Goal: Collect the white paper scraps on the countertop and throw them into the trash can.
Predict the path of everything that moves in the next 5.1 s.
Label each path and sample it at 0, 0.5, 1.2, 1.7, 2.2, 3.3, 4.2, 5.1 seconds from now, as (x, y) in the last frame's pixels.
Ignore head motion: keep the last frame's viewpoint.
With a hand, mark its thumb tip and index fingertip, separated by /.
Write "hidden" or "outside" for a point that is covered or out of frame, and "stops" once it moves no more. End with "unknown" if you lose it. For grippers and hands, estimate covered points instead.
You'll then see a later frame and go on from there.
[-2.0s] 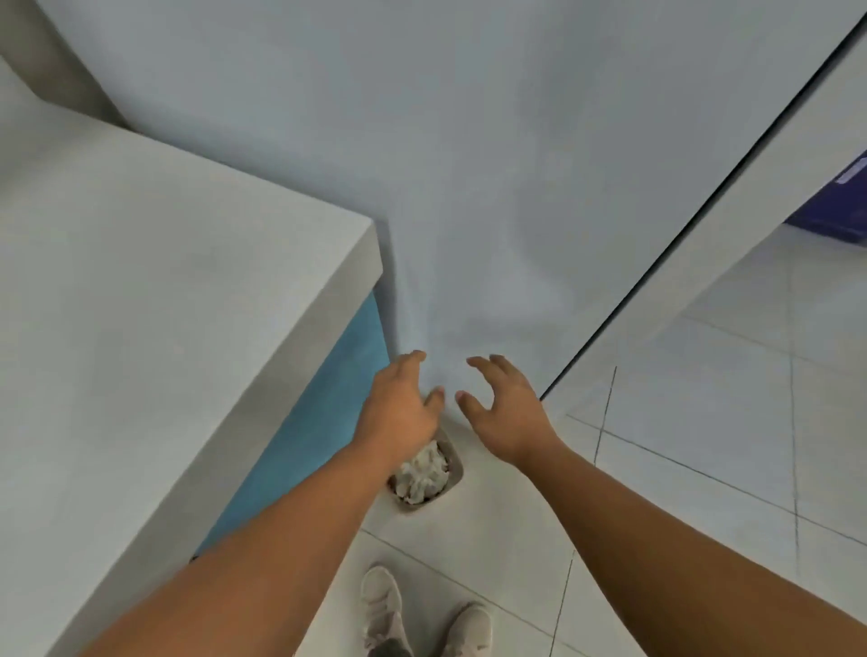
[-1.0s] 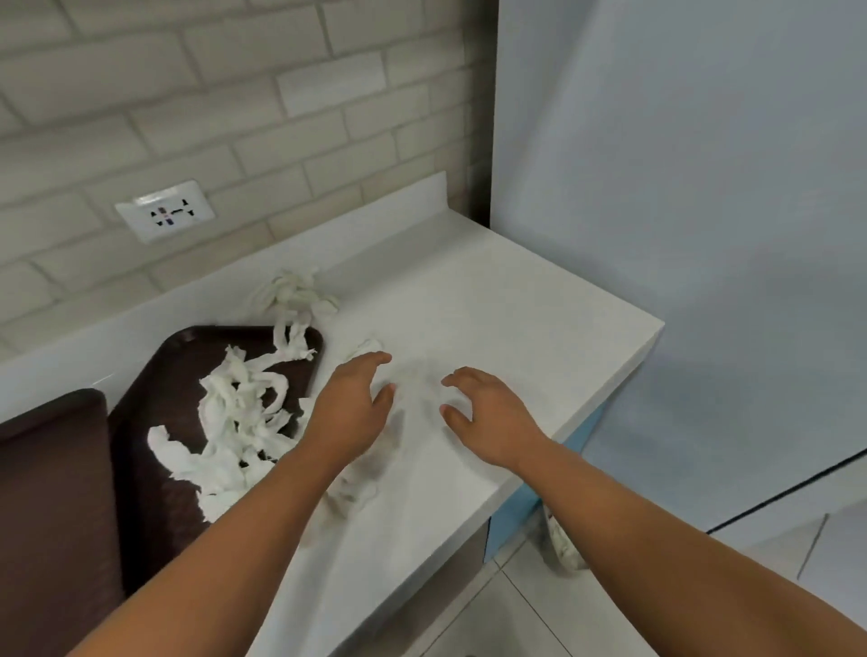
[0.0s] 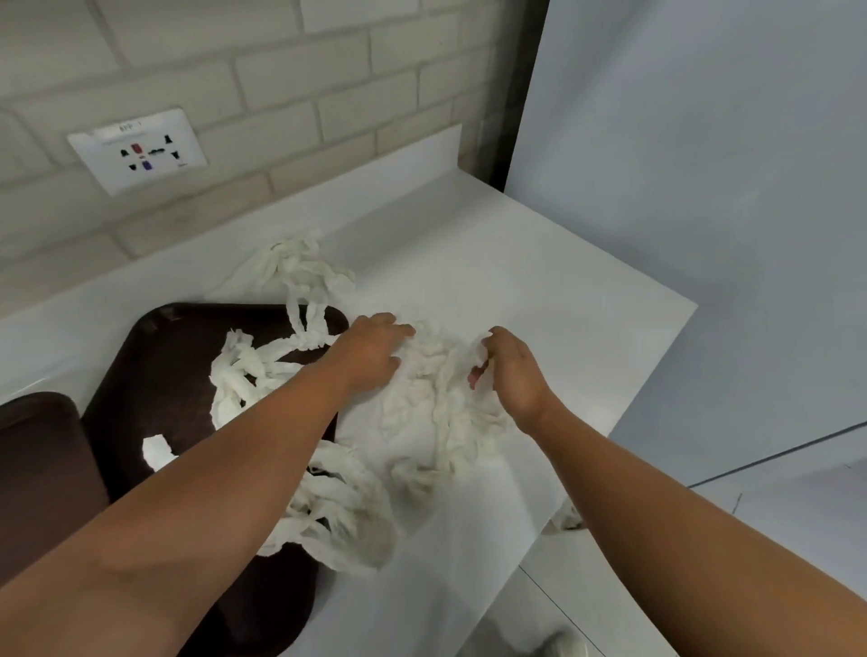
long twisted white paper strip: (427, 350) (437, 358) (448, 388) (453, 363) (450, 338) (517, 327) hidden (585, 477)
small white paper scrap: (481, 358) (536, 350) (542, 406) (565, 372) (579, 374) (723, 370) hidden hidden
left hand: (397, 358)/(411, 326) (401, 334)/(388, 334) (458, 398)/(451, 356) (459, 337)/(442, 348) (429, 287)/(435, 281) (508, 290)/(485, 330) (757, 442)/(723, 473) (585, 477)/(579, 493)
right hand: (485, 337)/(481, 364) (527, 340)/(534, 353) (539, 407)/(534, 392) (567, 335)/(575, 367) (579, 353)/(572, 352) (674, 354)/(667, 367) (774, 441)/(804, 476) (626, 492)/(637, 511)

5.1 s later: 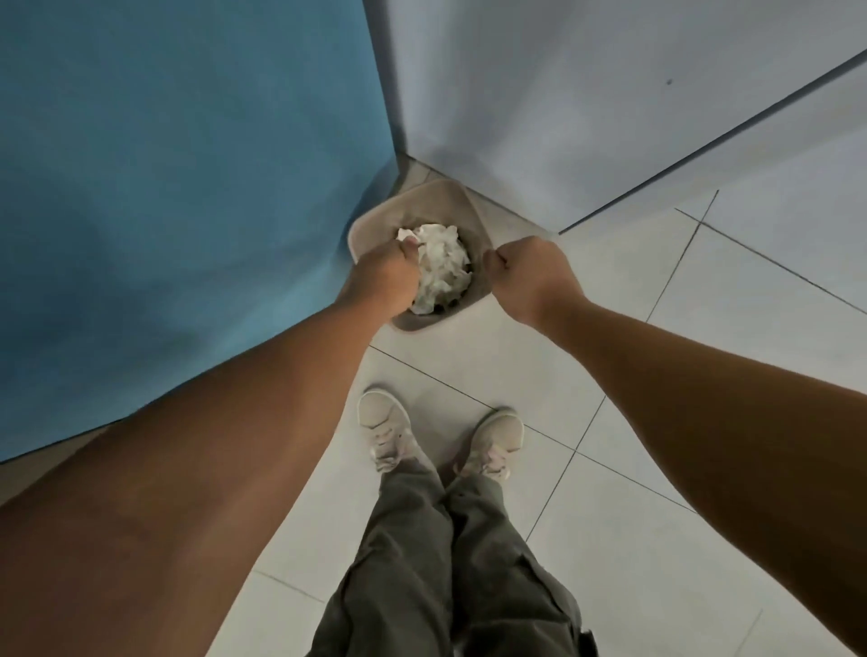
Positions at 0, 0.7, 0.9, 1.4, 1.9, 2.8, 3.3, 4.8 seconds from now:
left hand: (411, 238)/(411, 271) (369, 250)/(379, 258) (364, 233)/(376, 237) outside unknown
right hand: (490, 249)/(511, 282) (439, 236)/(441, 229) (459, 252)/(457, 231) (618, 48)/outside unknown

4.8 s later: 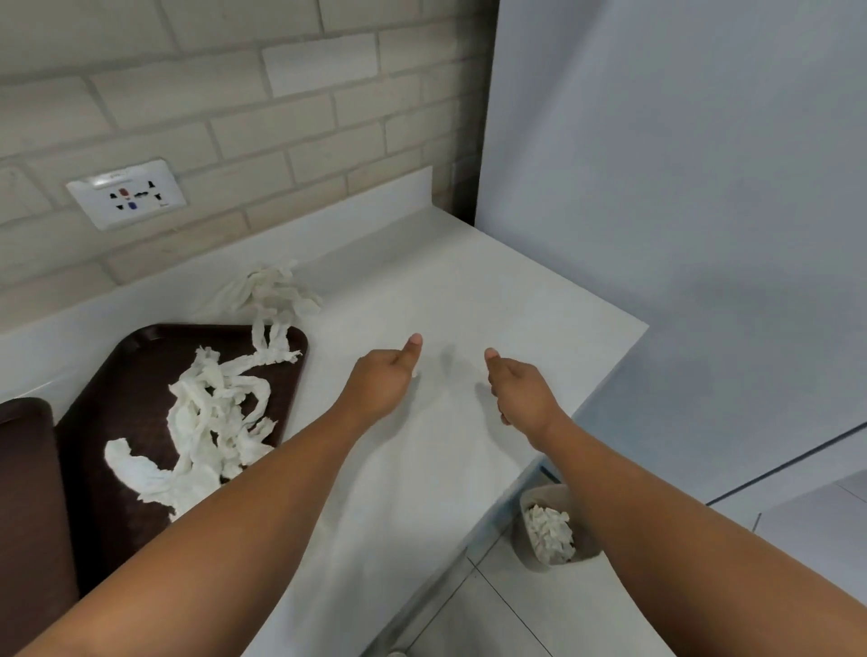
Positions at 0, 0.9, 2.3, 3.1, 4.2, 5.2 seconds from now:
left hand: (417, 334)/(394, 378) (700, 431)/(685, 458) (559, 529)/(557, 523) (602, 505)/(597, 490) (510, 352)/(491, 319) (257, 343)/(261, 328)
right hand: (487, 348)/(503, 387) (732, 436)/(766, 482) (609, 539)/(599, 526) (629, 521)/(630, 501) (550, 365)/(545, 331) (311, 356)/(299, 342)

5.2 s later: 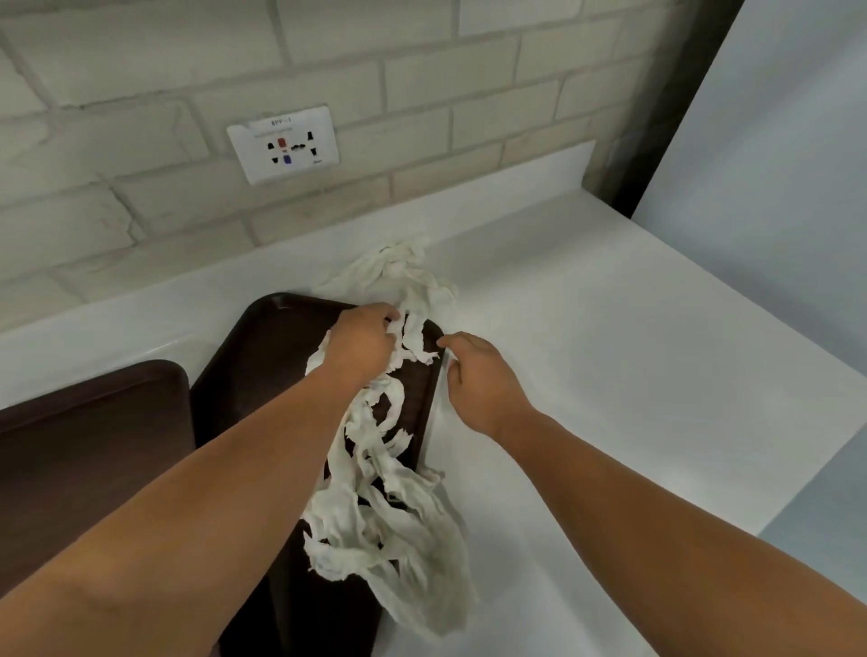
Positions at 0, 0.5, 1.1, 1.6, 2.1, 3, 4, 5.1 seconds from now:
short white paper strip: (397, 332) (458, 285) (515, 326) (554, 355) hidden hidden hidden (750, 627)
ragged white paper scrap: (419, 344) (419, 344) (417, 345) (412, 349) (446, 311) hidden hidden (653, 572)
left hand: (390, 335)/(395, 316) (439, 304)/(442, 294) (416, 317)/(417, 302) (411, 326)/(413, 320) (429, 298)/(435, 297) outside (660, 562)/(645, 571) (676, 577)/(659, 564)
right hand: (457, 365)/(441, 343) (484, 267)/(428, 296) (501, 319)/(538, 348) (548, 372)/(533, 366) (633, 367)/(621, 378) outside (742, 621)/outside (726, 624)/(726, 608)

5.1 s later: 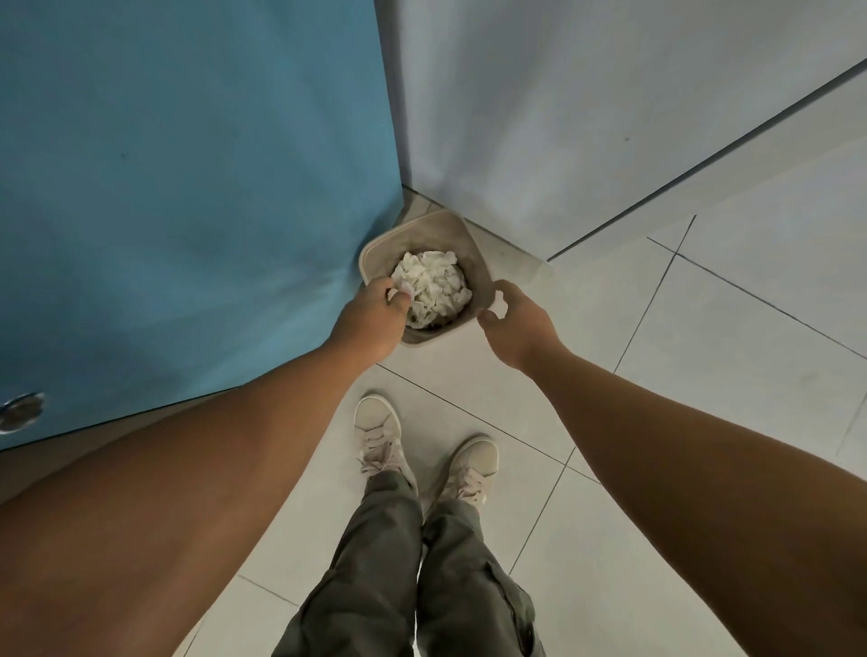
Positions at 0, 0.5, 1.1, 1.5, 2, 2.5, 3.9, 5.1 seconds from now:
left hand: (404, 288)/(393, 278) (476, 224)/(421, 96) unknown
right hand: (485, 311)/(492, 285) (600, 235)/(596, 147) unknown

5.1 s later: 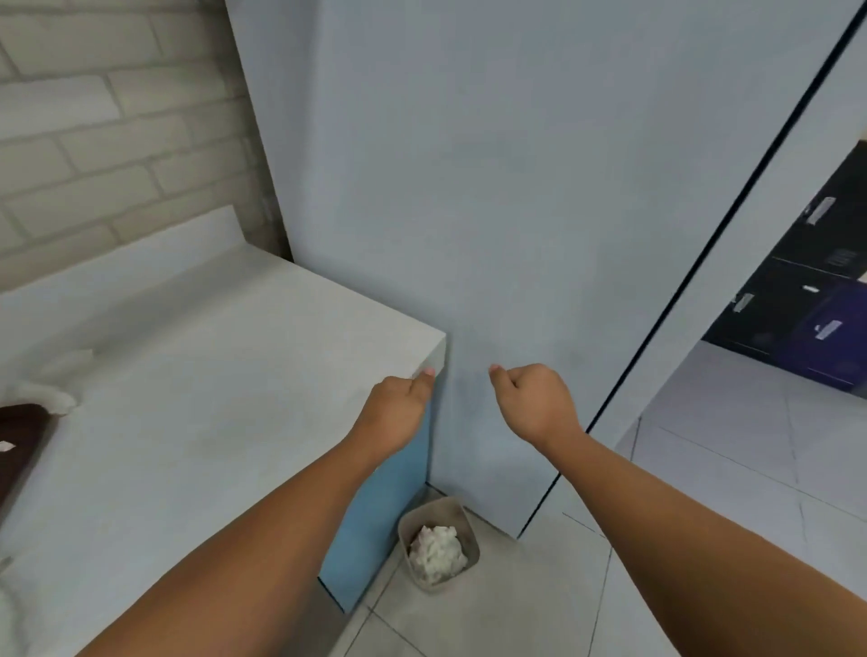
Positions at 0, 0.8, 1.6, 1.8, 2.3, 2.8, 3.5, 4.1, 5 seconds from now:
thin white paper scrap: hidden hidden (485, 562) (479, 547) (457, 546) hidden hidden hidden hidden
left hand: (430, 365)/(413, 412) (463, 479)/(465, 516) (444, 537)/(443, 523) (431, 537)/(435, 528) (425, 532)/(423, 529) (454, 499)/(445, 485) (390, 415)/(376, 393) (57, 432)/(43, 408) outside
right hand: (497, 366)/(523, 404) (527, 510)/(538, 486) (486, 547)/(479, 551) (477, 545)/(474, 536) (455, 547)/(460, 536) (475, 510)/(479, 491) (425, 414)/(418, 377) (138, 410)/(142, 363) (66, 369)/(54, 344)

